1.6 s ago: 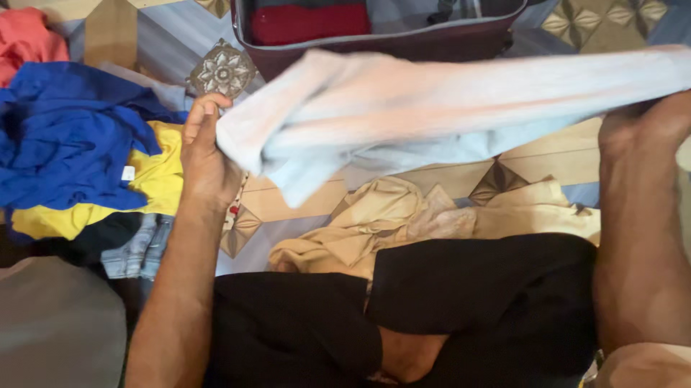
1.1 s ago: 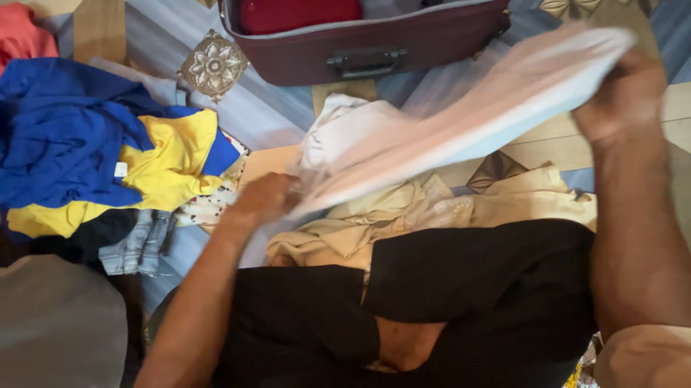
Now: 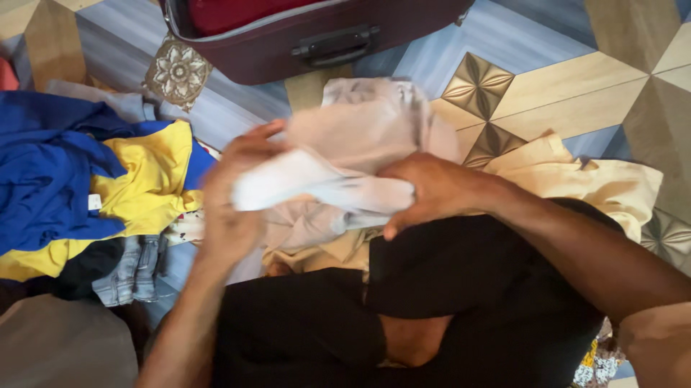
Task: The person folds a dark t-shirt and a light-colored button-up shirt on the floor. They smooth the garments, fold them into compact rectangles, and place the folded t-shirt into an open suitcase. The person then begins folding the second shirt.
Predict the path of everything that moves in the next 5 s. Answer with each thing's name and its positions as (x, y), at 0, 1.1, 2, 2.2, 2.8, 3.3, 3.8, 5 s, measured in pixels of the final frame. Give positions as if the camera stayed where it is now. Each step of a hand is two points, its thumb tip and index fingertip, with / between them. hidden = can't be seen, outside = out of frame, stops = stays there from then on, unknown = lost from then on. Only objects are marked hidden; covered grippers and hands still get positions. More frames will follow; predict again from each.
light grey polo shirt: (345, 167) (336, 97) (377, 205) (378, 207) (386, 208) (390, 166) (378, 178) (373, 157)
left hand: (270, 189)/(272, 174) (38, 228)/(16, 209) (182, 320)/(184, 294) (210, 203)/(211, 175) (314, 144)/(313, 128) (190, 85)/(181, 85) (240, 130)/(226, 127) (289, 137)/(258, 106)
right hand: (384, 242)/(377, 198) (629, 139)/(637, 122) (597, 211)/(606, 196) (576, 192)/(585, 181) (533, 150)/(547, 130) (585, 81)/(597, 72) (517, 95)/(532, 68) (442, 135)/(455, 75)

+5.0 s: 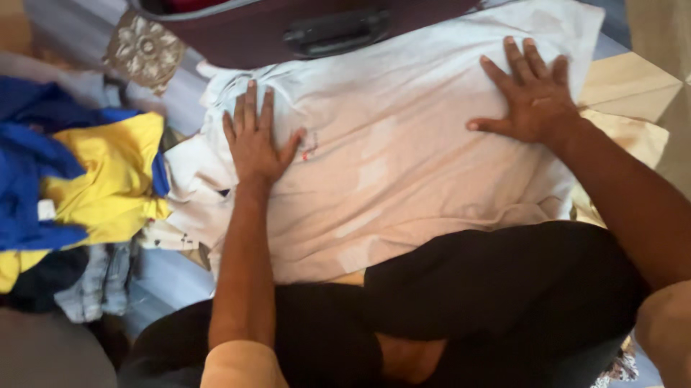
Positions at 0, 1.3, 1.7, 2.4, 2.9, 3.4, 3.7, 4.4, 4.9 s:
left hand: (295, 129)/(258, 93) (266, 129)/(267, 122) (223, 131)/(208, 114) (261, 127)/(251, 127) (285, 149)/(245, 138) (288, 159)/(256, 163) (284, 166)/(243, 159) (322, 147)/(309, 129) (322, 133)/(321, 129)
right hand: (469, 128)/(484, 58) (474, 126)/(490, 60) (475, 126)/(492, 61) (478, 131)/(493, 67) (479, 131)/(495, 66) stops

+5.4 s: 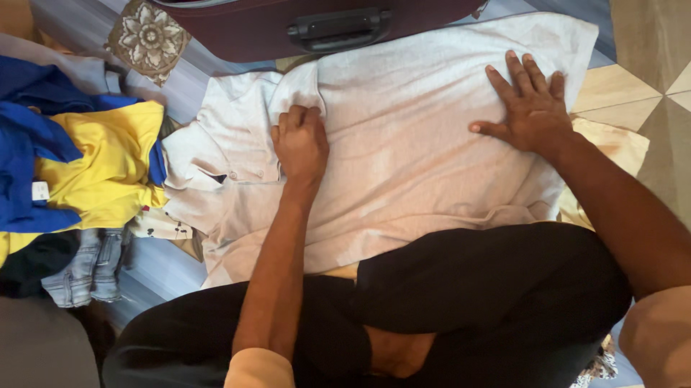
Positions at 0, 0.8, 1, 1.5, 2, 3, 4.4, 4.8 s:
left hand: (321, 121)/(321, 111) (253, 105)/(218, 80) (256, 103)/(204, 73) (221, 97)/(191, 71) (219, 111)/(209, 99) (193, 92)/(196, 89) (260, 116)/(214, 78) (261, 116)/(214, 78)
right hand: (472, 130)/(491, 68) (470, 129)/(490, 66) (471, 132)/(490, 66) (477, 133)/(494, 64) (486, 155)/(495, 78) stops

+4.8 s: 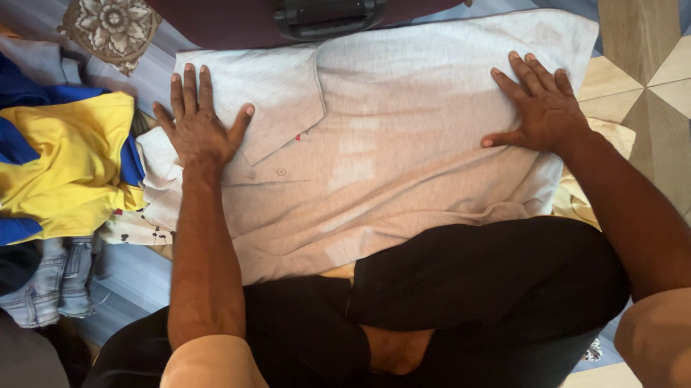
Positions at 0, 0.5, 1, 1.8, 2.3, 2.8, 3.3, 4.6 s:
light grey polo shirt: (380, 149) (380, 148) (383, 146) (385, 144) (394, 139) (382, 139) (382, 138) (382, 144)
left hand: (252, 109)/(200, 68) (252, 107)/(200, 67) (251, 107)/(201, 67) (232, 126)/(205, 81) (193, 198)/(177, 187) (189, 195)/(154, 190) (176, 189)/(163, 181) (194, 183)/(179, 178)
right hand: (483, 148)/(496, 71) (483, 148)/(495, 71) (484, 149)/(497, 71) (486, 145)/(497, 70) (471, 143)/(463, 91) (389, 215)/(364, 176) stops

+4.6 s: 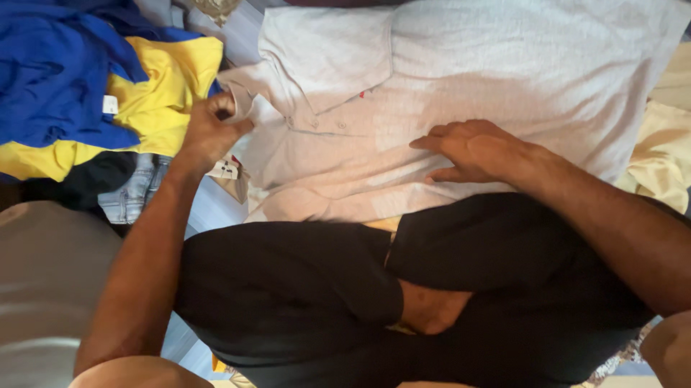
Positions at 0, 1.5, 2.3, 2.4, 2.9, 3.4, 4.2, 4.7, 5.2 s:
left hand: (251, 127)/(239, 119) (268, 170)/(274, 96) (265, 171)/(273, 94) (264, 171)/(273, 93) (270, 133)/(274, 116) (273, 140)/(280, 109) (273, 154)/(277, 94) (276, 142)/(275, 93) (271, 115)/(269, 111)

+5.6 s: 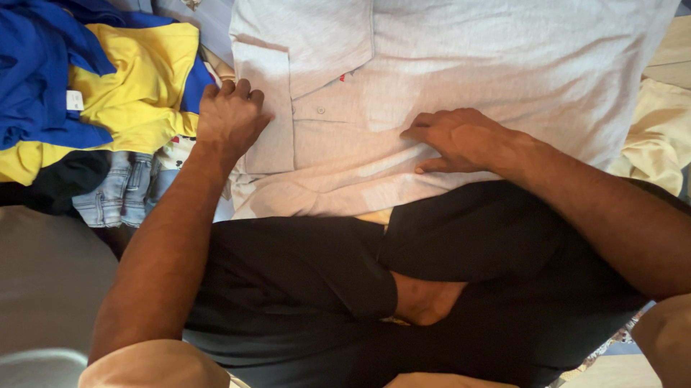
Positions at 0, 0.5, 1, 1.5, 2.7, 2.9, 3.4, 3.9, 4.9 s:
light grey polo shirt: (432, 99) (431, 99) (433, 100) (433, 101) (438, 99) (438, 100) (441, 97) (449, 101) (429, 103)
left hand: (269, 118)/(254, 104) (272, 119)/(250, 100) (261, 117)/(266, 114) (260, 118)/(266, 115) (260, 116)/(263, 108) (259, 116)/(261, 106) (267, 159)/(265, 107) (269, 148)/(265, 106) (230, 228)/(228, 218)
right hand: (421, 173)/(408, 136) (421, 173)/(409, 135) (422, 173)/(409, 135) (422, 173)/(410, 135) (424, 172)/(410, 138) (425, 173)/(409, 138) (430, 172)/(414, 139) (424, 200)/(406, 172) (384, 259)/(377, 226)

